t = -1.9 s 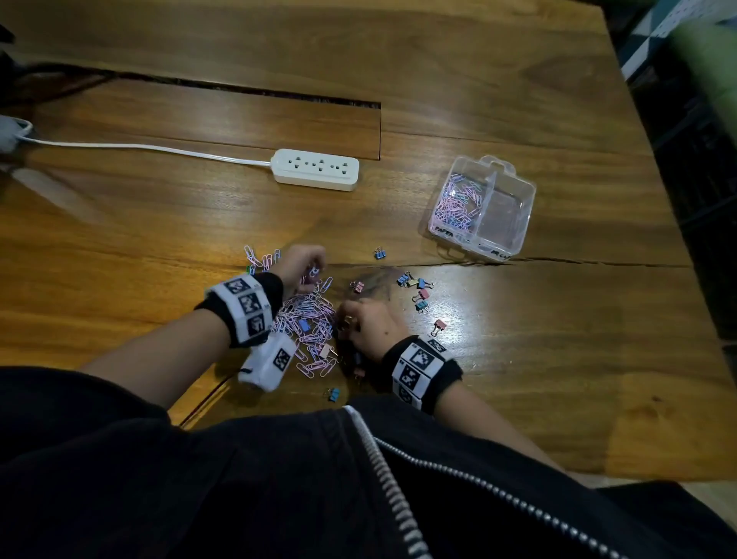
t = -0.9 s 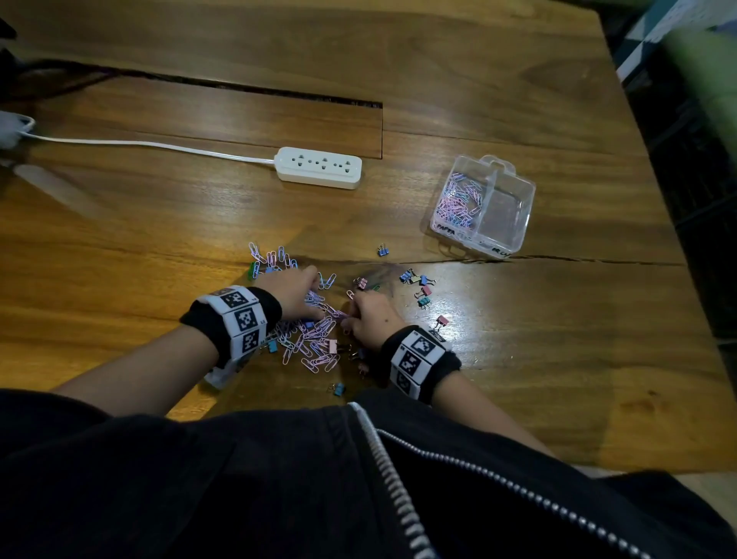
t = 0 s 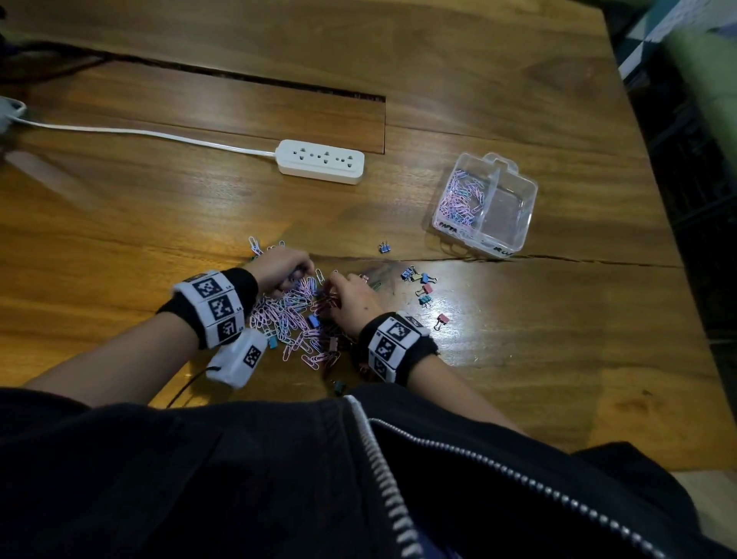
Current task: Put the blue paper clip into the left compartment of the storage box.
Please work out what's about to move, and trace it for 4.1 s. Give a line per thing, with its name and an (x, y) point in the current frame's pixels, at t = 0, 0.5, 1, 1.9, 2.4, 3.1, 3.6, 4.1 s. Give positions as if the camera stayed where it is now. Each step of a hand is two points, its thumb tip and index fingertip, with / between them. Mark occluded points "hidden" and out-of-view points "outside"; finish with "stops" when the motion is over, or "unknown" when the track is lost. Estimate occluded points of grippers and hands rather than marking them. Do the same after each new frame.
bunch of pink and blue paper clips: (297, 275) (304, 290) (333, 251) (470, 196) hidden hidden hidden hidden
few pastel paper clips: (332, 299) (351, 295) (450, 226) hidden hidden hidden hidden hidden
left hand: (310, 262)/(312, 273) (316, 297)/(304, 284) (341, 236)/(334, 251) (490, 145)/(466, 174) (346, 256)/(351, 246) (335, 296)/(334, 292) (339, 297)/(334, 298) (358, 298)/(353, 284)
right hand: (323, 307)/(326, 286) (342, 296)/(352, 308) (446, 225)/(449, 238) (482, 233)/(489, 214) (436, 274)/(431, 244) (447, 284)/(446, 280) (411, 288)/(406, 266) (402, 316)/(398, 297)

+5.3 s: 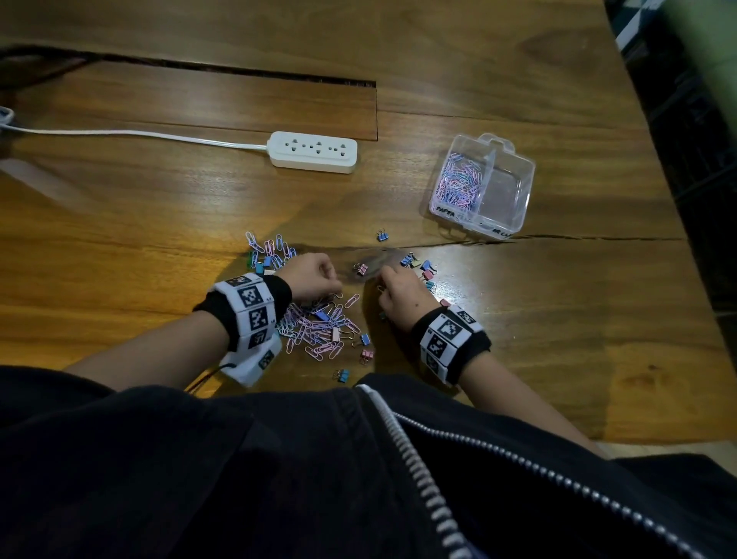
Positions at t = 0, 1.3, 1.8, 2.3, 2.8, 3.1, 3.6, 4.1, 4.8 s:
handful of pink and blue paper clips: hidden hidden (309, 291) (301, 294) (305, 300) (307, 303) (310, 308) (311, 296) (312, 278)
small bunch of pastel paper clips: hidden hidden (370, 301) (368, 294) (366, 287) (374, 281) (371, 295) (367, 308) (353, 280)
left hand: (342, 284)/(335, 282) (334, 308)/(312, 290) (323, 277)/(322, 286) (303, 285)/(318, 291) (333, 328)/(334, 309) (345, 318)/(340, 313) (325, 298)/(323, 286) (342, 328)/(340, 317) (311, 286)/(303, 269)
right hand: (385, 286)/(376, 274) (359, 305)/(360, 301) (360, 288)/(359, 301) (337, 317)/(342, 303) (365, 289)/(365, 294) (377, 292)/(373, 280) (361, 297)/(356, 308) (371, 307)/(375, 310) (357, 274)/(357, 273)

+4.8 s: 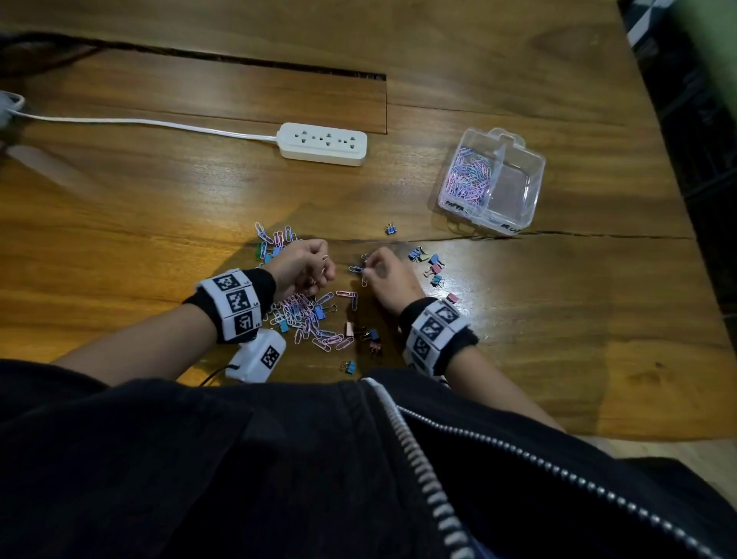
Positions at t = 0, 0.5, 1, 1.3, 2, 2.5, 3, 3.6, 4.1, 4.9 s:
handful of pink and blue paper clips: (321, 269) (322, 279) (323, 289) (319, 291) (310, 297) (304, 301) (327, 342) (295, 295) (298, 314) (315, 291)
small bunch of pastel paper clips: (362, 272) (375, 277) (389, 282) hidden hidden hidden (359, 312) (373, 313) (334, 326) (373, 298)
left hand: (320, 277)/(314, 260) (352, 297)/(346, 287) (332, 277)/(330, 282) (332, 278)/(324, 278) (334, 294)/(325, 299) (315, 292)/(315, 286) (329, 344)/(330, 332) (296, 293)/(290, 281) (305, 343)/(312, 300) (327, 274)/(320, 285)
right hand: (366, 266)/(365, 265) (362, 285)/(376, 284) (383, 276)/(384, 267) (342, 289)/(361, 299) (351, 307)/(360, 326) (347, 331)/(341, 320) (363, 320)/(375, 316) (355, 289)/(359, 300) (337, 321)/(346, 312) (361, 264)/(364, 284)

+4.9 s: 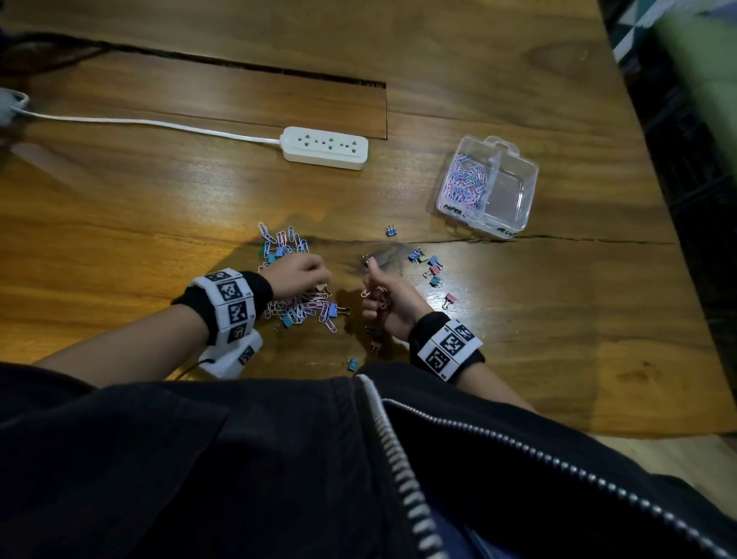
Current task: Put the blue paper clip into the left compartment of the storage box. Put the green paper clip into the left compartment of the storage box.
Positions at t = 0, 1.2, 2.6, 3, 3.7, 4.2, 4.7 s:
clear plastic storage box: (487, 188) (487, 188) (487, 188) (487, 188) (476, 189) (426, 181) (427, 181)
handful of pink and blue paper clips: (319, 289) (313, 283) (471, 165) hidden hidden hidden hidden
small bunch of pastel paper clips: (377, 296) (327, 302) (483, 178) (463, 184) hidden hidden hidden
left hand: (331, 273)/(324, 284) (320, 286)/(306, 294) (472, 112)/(475, 160) (446, 175)/(446, 178) (403, 242)/(409, 234) (365, 254)/(367, 253) (361, 280)/(363, 270)
right hand: (365, 264)/(367, 282) (320, 300)/(343, 299) (484, 166)/(492, 156) (461, 194)/(460, 183) (459, 231)/(467, 210) (412, 233)/(406, 214) (385, 261)/(389, 256)

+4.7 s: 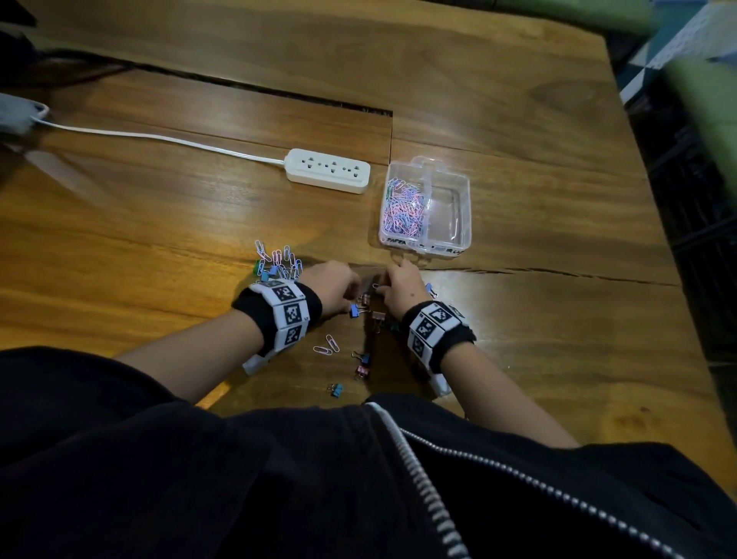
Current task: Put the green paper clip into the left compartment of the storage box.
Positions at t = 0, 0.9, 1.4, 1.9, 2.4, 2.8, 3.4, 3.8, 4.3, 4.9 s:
left hand: (352, 303)/(355, 294) (273, 250)/(275, 253) (281, 292)/(277, 285) (297, 267)/(302, 257) (273, 287)/(273, 270) (267, 289)/(263, 280) (313, 288)/(314, 277) (251, 298)/(262, 283) (268, 302)/(263, 291) (291, 321)/(284, 308)
right hand: (378, 286)/(382, 280) (358, 298)/(345, 287) (307, 313)/(313, 304) (313, 316)/(322, 310) (323, 287)/(332, 277) (281, 279)/(293, 269) (340, 316)/(347, 311) (293, 293)/(307, 287) (306, 287)/(314, 289) (291, 307)/(307, 313)

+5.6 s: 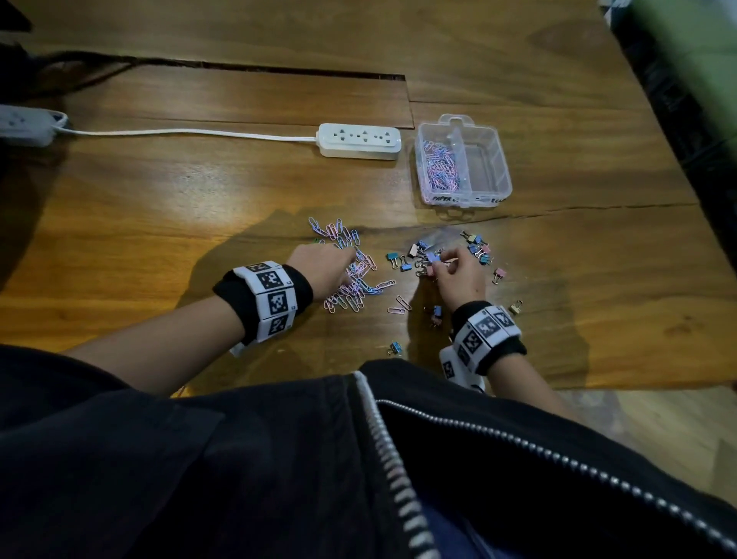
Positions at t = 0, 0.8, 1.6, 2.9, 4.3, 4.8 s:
clump of striped paper clips: hidden (361, 257) (338, 257) (355, 280) (322, 279) (342, 265)
few pink paper clips: hidden hidden (381, 285) (366, 284) (373, 283) (389, 278)
left hand: (355, 271)/(351, 253) (382, 273)/(372, 248) (340, 251)/(337, 260) (363, 283)/(352, 273) (332, 294)/(329, 271) (353, 263)/(337, 273)
right hand: (431, 260)/(436, 258) (395, 303)/(392, 293) (373, 287)/(384, 280) (365, 285)/(371, 292) (366, 291)/(374, 290) (390, 269)/(378, 270)

